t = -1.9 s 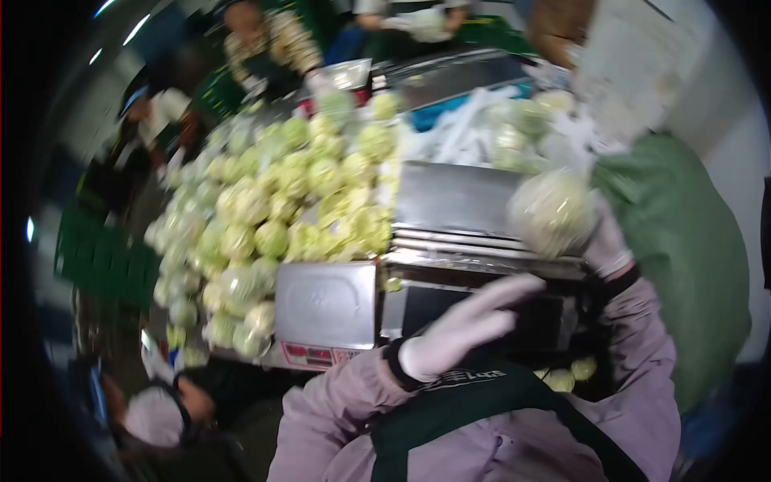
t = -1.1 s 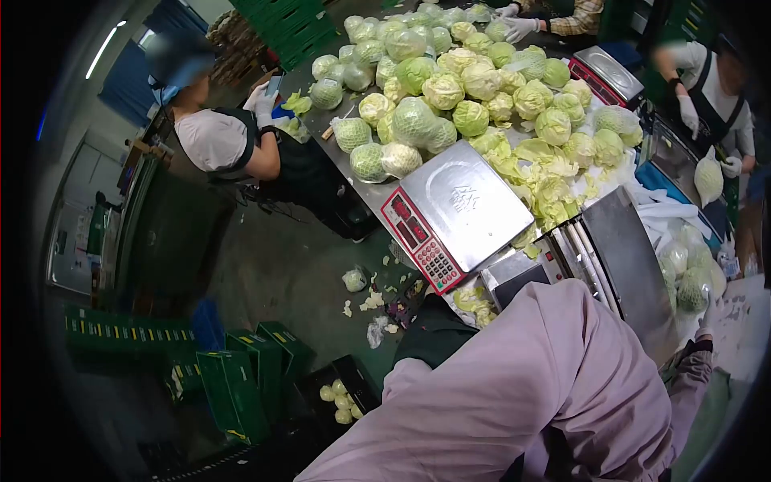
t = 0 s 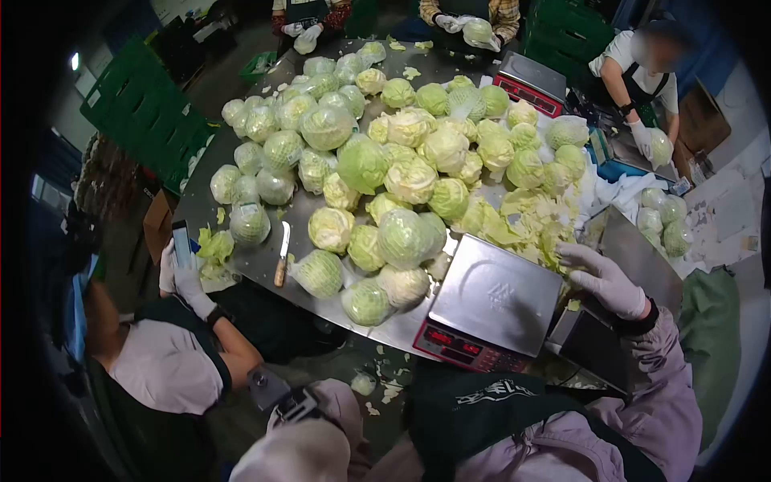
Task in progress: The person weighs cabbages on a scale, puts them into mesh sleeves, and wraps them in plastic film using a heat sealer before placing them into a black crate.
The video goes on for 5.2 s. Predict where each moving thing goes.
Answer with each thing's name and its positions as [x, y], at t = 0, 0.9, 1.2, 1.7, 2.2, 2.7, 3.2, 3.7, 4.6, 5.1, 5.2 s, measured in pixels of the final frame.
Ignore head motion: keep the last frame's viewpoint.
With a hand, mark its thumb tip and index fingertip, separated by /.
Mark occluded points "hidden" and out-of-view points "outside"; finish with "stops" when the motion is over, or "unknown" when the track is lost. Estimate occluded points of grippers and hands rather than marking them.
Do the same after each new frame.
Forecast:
green cabbage: [363, 164] [356, 157] [451, 233] [508, 310] [503, 307] [503, 307] [593, 300] [664, 282] stops
clear plastic film sheet: hidden hidden hidden hidden hidden hidden hidden hidden [659, 324] [662, 274] [658, 279]
left hand: outside [338, 158]/[354, 156] [434, 225]/[441, 212] [503, 336]/[513, 280] [449, 299]/[437, 263] [497, 328]/[480, 283] [610, 316]/[596, 268] [677, 282]/[669, 261] [635, 312]/[633, 312] [646, 254]/[658, 247] [645, 282]/[656, 262]
right hand: [575, 278]/[564, 253] [580, 332]/[574, 319] [544, 319]/[541, 297] [520, 338]/[523, 314] [551, 335]/[545, 324] [543, 325]/[540, 315] [621, 309]/[606, 297] [681, 288]/[667, 289] [675, 345]/[673, 346] [678, 282]/[679, 263] [663, 296]/[667, 273]

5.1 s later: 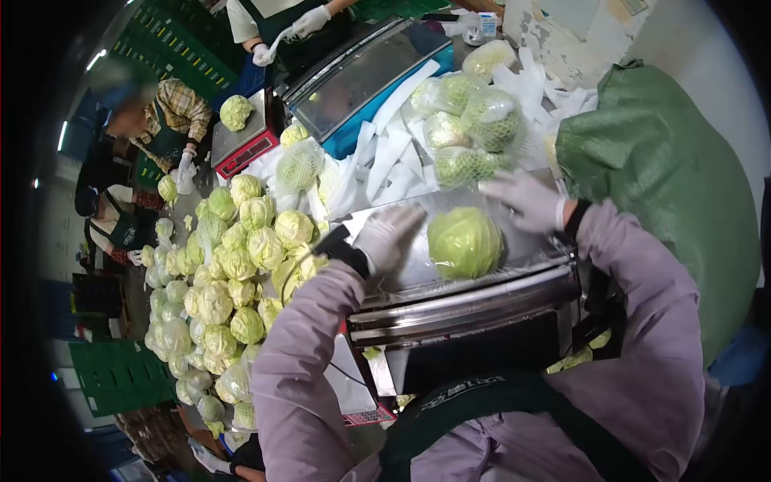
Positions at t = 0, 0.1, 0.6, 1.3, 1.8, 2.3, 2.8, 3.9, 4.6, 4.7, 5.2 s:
green cabbage: [464, 242] [463, 245] [477, 357] [454, 394] [452, 392] [469, 440] [535, 445] [600, 397] [612, 396] stops
film-wrapped cabbage: hidden hidden hidden hidden hidden [592, 374] [592, 374] [592, 374] [596, 372] [606, 373] [609, 373]
clear plastic film sheet: [458, 235] [461, 242] [475, 349] [461, 389] [454, 391] [468, 439] [533, 445] [600, 397] [612, 396] stops
left hand: [404, 239]/[417, 210] [432, 272]/[436, 227] [451, 380]/[460, 359] [400, 408]/[419, 407] [407, 397]/[412, 409] [454, 413]/[452, 409] [530, 431]/[534, 411] [525, 419]/[524, 412] [536, 411]/[532, 407] stops
right hand: [512, 207]/[484, 186] [499, 243]/[477, 213] [516, 376]/[501, 374] [528, 401]/[513, 393] [513, 384]/[512, 389] [467, 417]/[455, 412] [565, 439]/[558, 406] [608, 396]/[603, 410] [597, 367]/[602, 375] [604, 369]/[612, 377] [589, 364]/[607, 368]

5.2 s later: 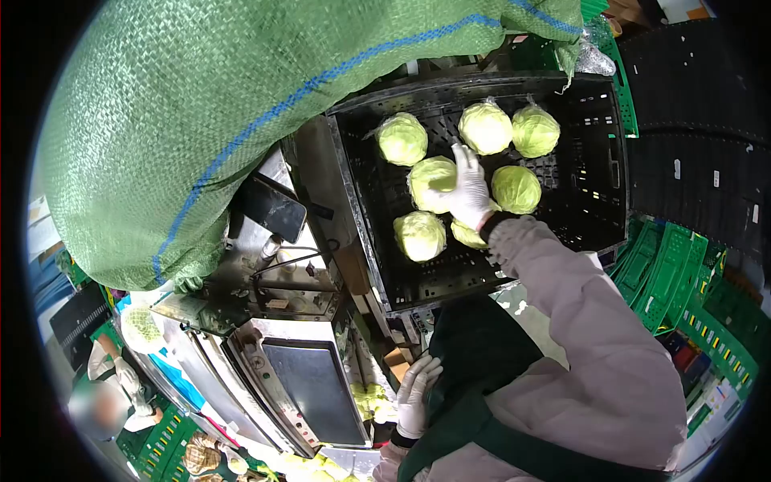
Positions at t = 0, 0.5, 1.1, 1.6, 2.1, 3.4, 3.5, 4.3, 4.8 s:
pale green cabbage: outside outside outside outside outside outside outside [347, 481] outside
film-wrapped cabbage: [432, 183] [441, 178] [431, 189] [441, 184] [448, 164] hidden hidden hidden hidden
right hand: [435, 186]/[463, 142] [439, 172]/[450, 163] [408, 168]/[419, 134] [448, 159]/[447, 171] [469, 149]/[458, 152] [421, 183]/[422, 165] [380, 206]/[378, 186] [326, 456]/[318, 445] [328, 481]/[327, 474]

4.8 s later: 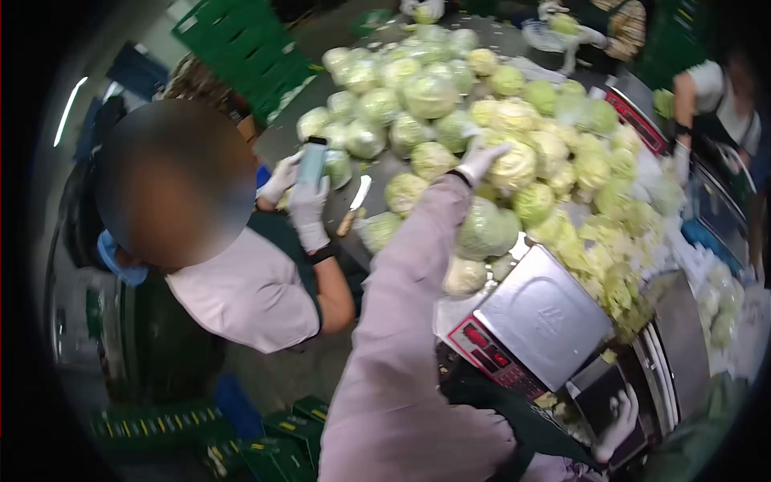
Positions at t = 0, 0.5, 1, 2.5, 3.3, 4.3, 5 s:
pale green cabbage: [510, 165] [582, 315] [558, 338] [701, 367] [703, 374] [677, 420] [635, 443]
clear plastic film sheet: hidden hidden hidden hidden [677, 414] [672, 417] [630, 443]
left hand: [510, 149]/[496, 140] [567, 346]/[562, 286] [527, 366]/[529, 321] [702, 369]/[701, 343] [662, 394]/[658, 393] [662, 427]/[654, 422] [611, 423]/[604, 424]
right hand: [626, 399]/[623, 390] [600, 334]/[604, 303] [568, 380]/[585, 353] [701, 380]/[699, 372] [669, 444]/[665, 446] [659, 444]/[655, 427] [625, 476]/[622, 471]

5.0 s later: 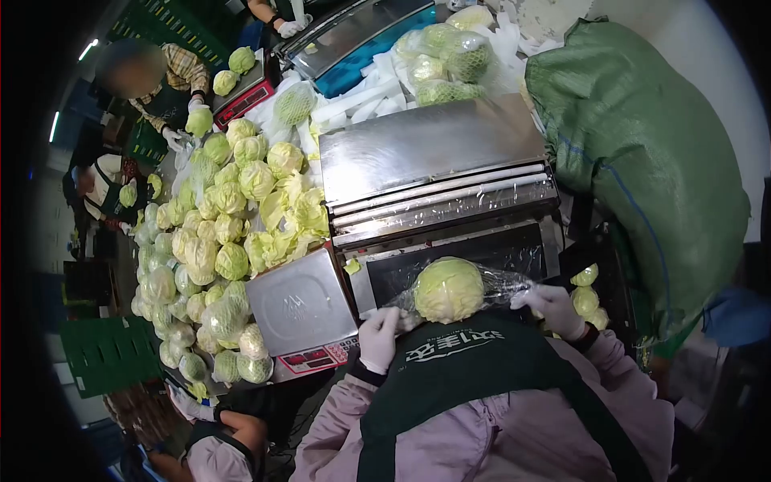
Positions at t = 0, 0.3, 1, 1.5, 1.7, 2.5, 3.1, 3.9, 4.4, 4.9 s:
pale green cabbage: [449, 289] [458, 302] [450, 395] [469, 403] [530, 381] [569, 381] [564, 386] stops
black plastic crate: [590, 295] [590, 295] [590, 295] [590, 295] [590, 295] [590, 295] [590, 295] [590, 295] [603, 359] [591, 347]
clear plastic film sheet: [455, 289] [458, 302] [445, 389] [464, 400] [525, 378] [569, 381] [564, 386] [564, 386] hidden hidden
left hand: [394, 311]/[403, 312] [404, 324]/[407, 328] [445, 357]/[459, 351] [471, 364]/[483, 368] [526, 363]/[529, 347] [658, 405]/[662, 404] [538, 347]/[538, 342] [507, 357]/[510, 354] [562, 287]/[560, 267] [565, 261]/[555, 258]
right hand: [530, 297]/[519, 297] [505, 308]/[502, 312] [448, 356]/[450, 348] [516, 395]/[514, 367] [530, 398]/[533, 352] [578, 378]/[565, 397] [541, 340]/[543, 334] [539, 422]/[538, 417] [597, 404]/[599, 404] [598, 396]/[599, 393]

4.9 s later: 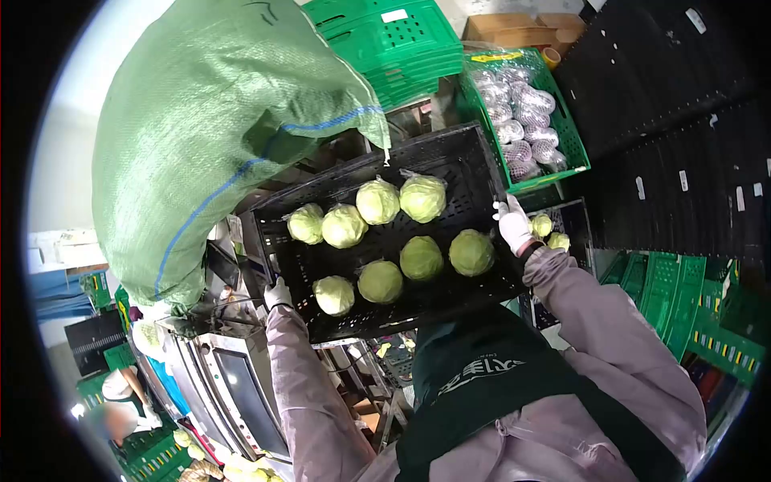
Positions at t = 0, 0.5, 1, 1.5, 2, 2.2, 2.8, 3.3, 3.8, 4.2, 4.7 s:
green cabbage: [423, 198] [464, 213] [594, 291] [603, 234] [580, 222] [582, 219] stops
pale green cabbage: [471, 253] [512, 281] [592, 356] [588, 351] [565, 310] [568, 306] [565, 315] hidden hidden hidden hidden
film-wrapped cabbage: [378, 201] [413, 209] [581, 258] [602, 265] [576, 246] stops
film-wrapped cabbage: [343, 225] [377, 232] [580, 252] [631, 282] [603, 253] [607, 245] [620, 236] hidden hidden hidden hidden
film-wrapped cabbage: [307, 224] [331, 222] [552, 206] [617, 316] [589, 288] [594, 284] [589, 288] hidden hidden hidden hidden
black plastic crate: [388, 236] [430, 254] [570, 286] [600, 291] [575, 265] [577, 261] [581, 249] stops
black collapsible crate: hidden hidden [397, 226] [397, 226] [397, 226] [397, 226] [397, 226] [397, 226] [387, 245] [380, 239] [395, 239]
left hand: [279, 270]/[282, 275] [287, 279]/[287, 285] [492, 224]/[488, 222] [589, 228]/[583, 226] [565, 205]/[560, 212] [565, 210]/[560, 207] [572, 228]/[571, 215] [444, 313]/[440, 309] [387, 252]/[370, 241] [387, 308]/[378, 311] [384, 261]/[363, 260]
right hand: [498, 202]/[497, 194] [545, 231]/[541, 237] [630, 351]/[626, 349] [609, 374]/[605, 376] [579, 347]/[578, 349] [583, 344]/[581, 345] [575, 314]/[588, 318] [440, 234]/[433, 229] [360, 203]/[365, 190] [366, 169]/[357, 156] [422, 280]/[420, 267]

